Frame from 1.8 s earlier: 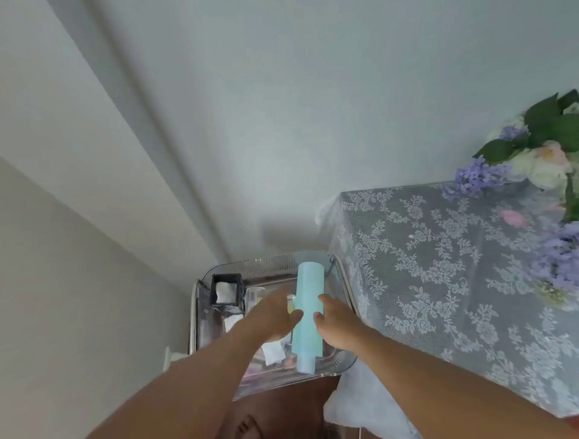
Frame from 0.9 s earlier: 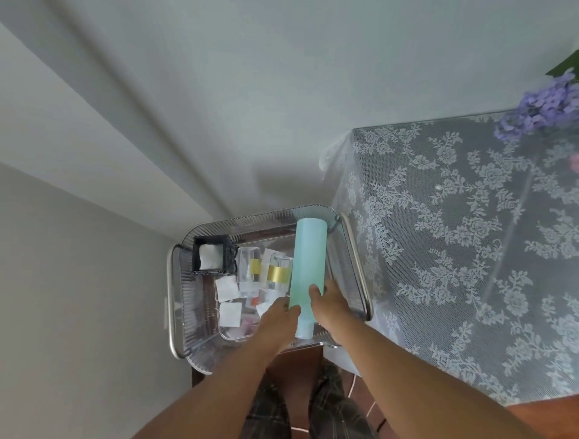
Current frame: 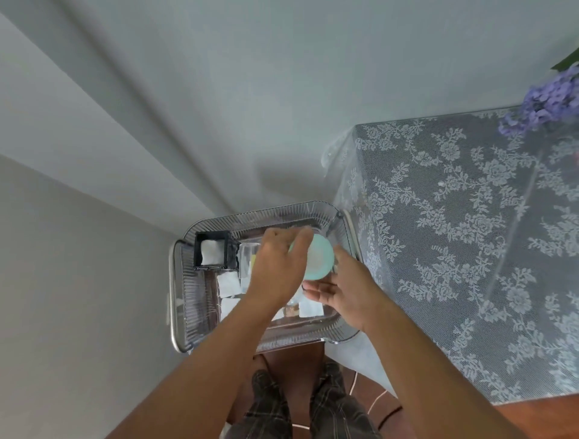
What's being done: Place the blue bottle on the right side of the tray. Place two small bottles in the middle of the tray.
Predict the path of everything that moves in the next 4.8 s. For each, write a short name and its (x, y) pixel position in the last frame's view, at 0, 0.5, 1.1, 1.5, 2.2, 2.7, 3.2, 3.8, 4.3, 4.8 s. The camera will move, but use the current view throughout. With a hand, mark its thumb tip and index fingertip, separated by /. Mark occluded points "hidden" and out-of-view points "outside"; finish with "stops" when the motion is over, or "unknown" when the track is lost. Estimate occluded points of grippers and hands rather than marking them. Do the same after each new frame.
large blue bottle: (317, 257) (327, 233) (319, 223) stops
small clear bottle with gold band: hidden hidden (290, 265) (292, 241) (291, 239) stops
small clear bottle with gold band: (248, 262) (248, 262) (248, 262) (248, 262) (248, 262) (248, 262) (260, 260) (260, 251) (262, 241) (262, 243)
left hand: (308, 227)/(312, 236) (305, 218)/(313, 214) (283, 280)/(275, 272) (287, 244)/(281, 239) (284, 235)/(279, 226) (258, 282)/(244, 276) (260, 281)/(251, 269) (263, 250)/(254, 234) (267, 241)/(255, 224) (275, 274)/(271, 263)
right hand: (332, 244)/(316, 258) (343, 244)/(318, 244) (294, 280)/(287, 275) (294, 262)/(285, 261) (308, 254)/(303, 261) (287, 267)/(282, 269) (270, 275)/(264, 276) (268, 258)/(259, 257) (271, 251)/(268, 247) (313, 269)/(314, 261)

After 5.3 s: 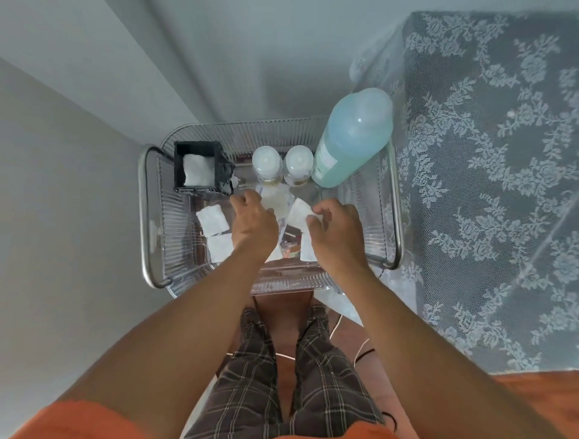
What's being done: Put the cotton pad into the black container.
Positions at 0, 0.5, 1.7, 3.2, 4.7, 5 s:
white square cotton pad: (220, 247) (220, 247) (220, 247) (220, 247) (220, 247) (224, 234)
white square cotton pad: (301, 215) (166, 174) hidden hidden hidden hidden
white square cotton pad: (308, 248) (308, 248) (307, 247) (193, 171) hidden hidden
white square cotton pad: (275, 253) (275, 253) (275, 253) (276, 251) (205, 177) hidden
white square cotton pad: (274, 212) (244, 237) (192, 168) hidden hidden hidden
left hand: (269, 211)/(256, 199) (231, 244)/(223, 237) (232, 178)/(223, 168) (272, 249)/(260, 231) (219, 183)/(200, 168) (218, 233)/(212, 227)
right hand: (312, 214)/(313, 211) (204, 157)/(203, 155) (314, 242)/(315, 225) (194, 164)/(198, 157) (239, 236)/(237, 240) (230, 240)/(234, 228)

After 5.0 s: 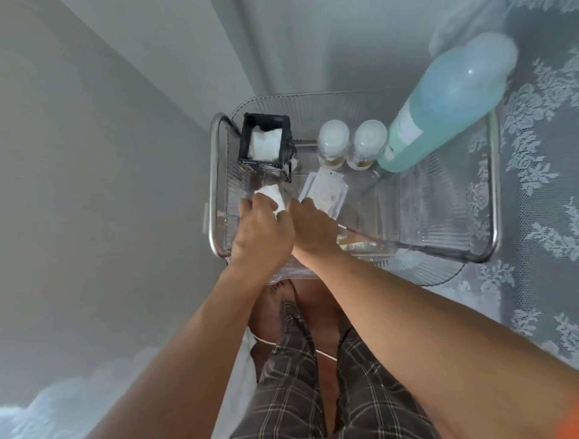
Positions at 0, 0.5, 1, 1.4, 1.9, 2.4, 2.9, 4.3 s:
white square cotton pad: (270, 196) (275, 191) (257, 184) (266, 136) (260, 137) (263, 134) (265, 134) (266, 139)
white square cotton pad: (285, 212) (308, 172) (258, 142) hidden hidden hidden hidden hidden
left hand: (278, 208)/(272, 202) (290, 206)/(277, 204) (285, 217)/(260, 190) (277, 164)/(266, 149) (296, 167)/(275, 130) (284, 164)/(274, 141) (297, 166)/(270, 137) (260, 122)/(244, 90)
right hand: (286, 220)/(290, 209) (319, 169)/(326, 172) (272, 135)/(274, 126) (340, 190)/(348, 191) (384, 227)/(389, 229) (383, 224)/(384, 227) (366, 220)/(364, 219) (262, 152)/(275, 154)

